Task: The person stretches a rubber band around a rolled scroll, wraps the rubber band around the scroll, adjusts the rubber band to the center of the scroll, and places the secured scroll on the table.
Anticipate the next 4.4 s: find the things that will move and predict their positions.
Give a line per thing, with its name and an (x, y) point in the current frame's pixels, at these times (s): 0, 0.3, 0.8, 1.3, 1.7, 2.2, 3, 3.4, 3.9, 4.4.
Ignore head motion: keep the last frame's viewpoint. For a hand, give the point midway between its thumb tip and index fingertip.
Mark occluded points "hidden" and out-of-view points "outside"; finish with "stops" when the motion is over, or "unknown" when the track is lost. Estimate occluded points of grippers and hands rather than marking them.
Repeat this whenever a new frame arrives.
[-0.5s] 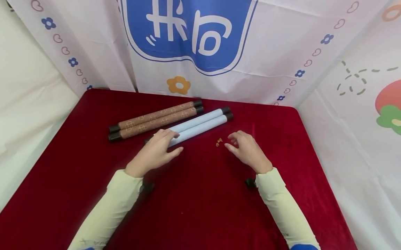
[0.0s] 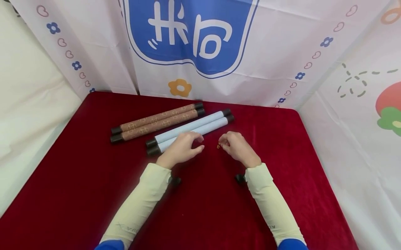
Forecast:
tan rubber band: (218, 147) (218, 146) (219, 147) (220, 147) (217, 147) (210, 145) (210, 142) (209, 142) (210, 141) (214, 136)
right hand: (215, 145) (213, 145) (214, 148) (214, 149) (212, 148) (205, 145) (210, 140) (206, 142) (206, 142) (219, 131)

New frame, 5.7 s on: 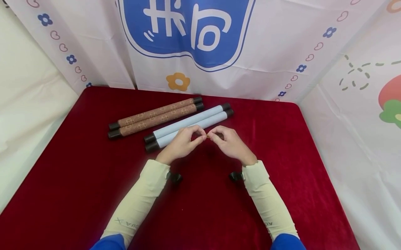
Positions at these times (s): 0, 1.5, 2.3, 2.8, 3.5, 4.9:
tan rubber band: (207, 136) (207, 135) (207, 135) (207, 136) (208, 139) (209, 144)
right hand: (203, 136) (204, 137) (207, 138) (209, 137) (204, 139) (207, 144)

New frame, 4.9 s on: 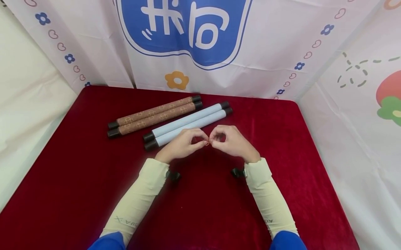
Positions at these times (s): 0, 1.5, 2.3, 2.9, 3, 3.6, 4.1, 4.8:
tan rubber band: (208, 142) (194, 140) (200, 138) (205, 132) (206, 131) (205, 132) (214, 136) (226, 132)
left hand: (203, 142) (192, 132) (195, 133) (201, 137) (201, 140) (202, 141) (191, 132) (191, 122)
right hand: (206, 142) (201, 138) (195, 138) (197, 124) (200, 121) (201, 124) (206, 135) (218, 131)

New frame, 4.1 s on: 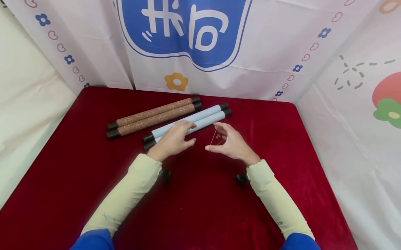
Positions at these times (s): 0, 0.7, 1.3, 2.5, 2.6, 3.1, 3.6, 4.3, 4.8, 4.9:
light blue rolled scroll: (187, 126) (188, 123) (188, 124) (183, 139) (182, 141) (178, 143) (174, 143) (178, 145) stops
tan rubber band: (214, 137) (225, 133) (233, 127) (211, 137) (210, 139) (209, 139) (210, 132) stops
left hand: (190, 133) (191, 123) (190, 123) (187, 139) (186, 141) (184, 142) (181, 141) (182, 143) (201, 144) (202, 141)
right hand: (205, 136) (217, 132) (224, 127) (219, 129) (218, 132) (216, 129) (212, 139) (205, 137) (195, 138) (196, 142)

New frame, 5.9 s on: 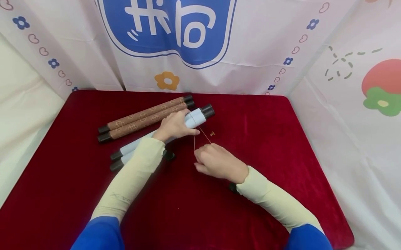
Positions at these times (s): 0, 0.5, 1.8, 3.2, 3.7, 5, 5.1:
light blue rolled scroll: (164, 136) (167, 138) (169, 150) (170, 151) (172, 150) stops
tan rubber band: (198, 131) (203, 135) (205, 140) (199, 143) (196, 144) stops
left hand: (190, 122) (192, 118) (197, 131) (200, 142) (194, 145) stops
right hand: (195, 164) (202, 160) (214, 132) (212, 127) (213, 127) stops

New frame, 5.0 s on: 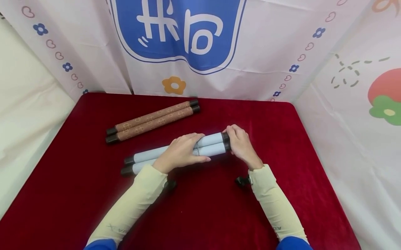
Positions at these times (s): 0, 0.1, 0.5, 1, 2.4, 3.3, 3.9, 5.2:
light blue rolled scroll: (179, 152) (179, 152) (178, 152) (179, 151) (180, 151) (180, 148) (176, 134) (174, 137)
tan rubber band: (198, 149) (198, 149) (195, 149) (191, 148) (187, 150) (182, 148) (178, 133) hidden
left hand: (202, 148) (200, 148) (199, 148) (191, 150) (191, 149) (179, 148) (174, 135) (192, 133)
right hand: (220, 130) (220, 130) (219, 131) (220, 130) (221, 130) (225, 131) (224, 140) (208, 138)

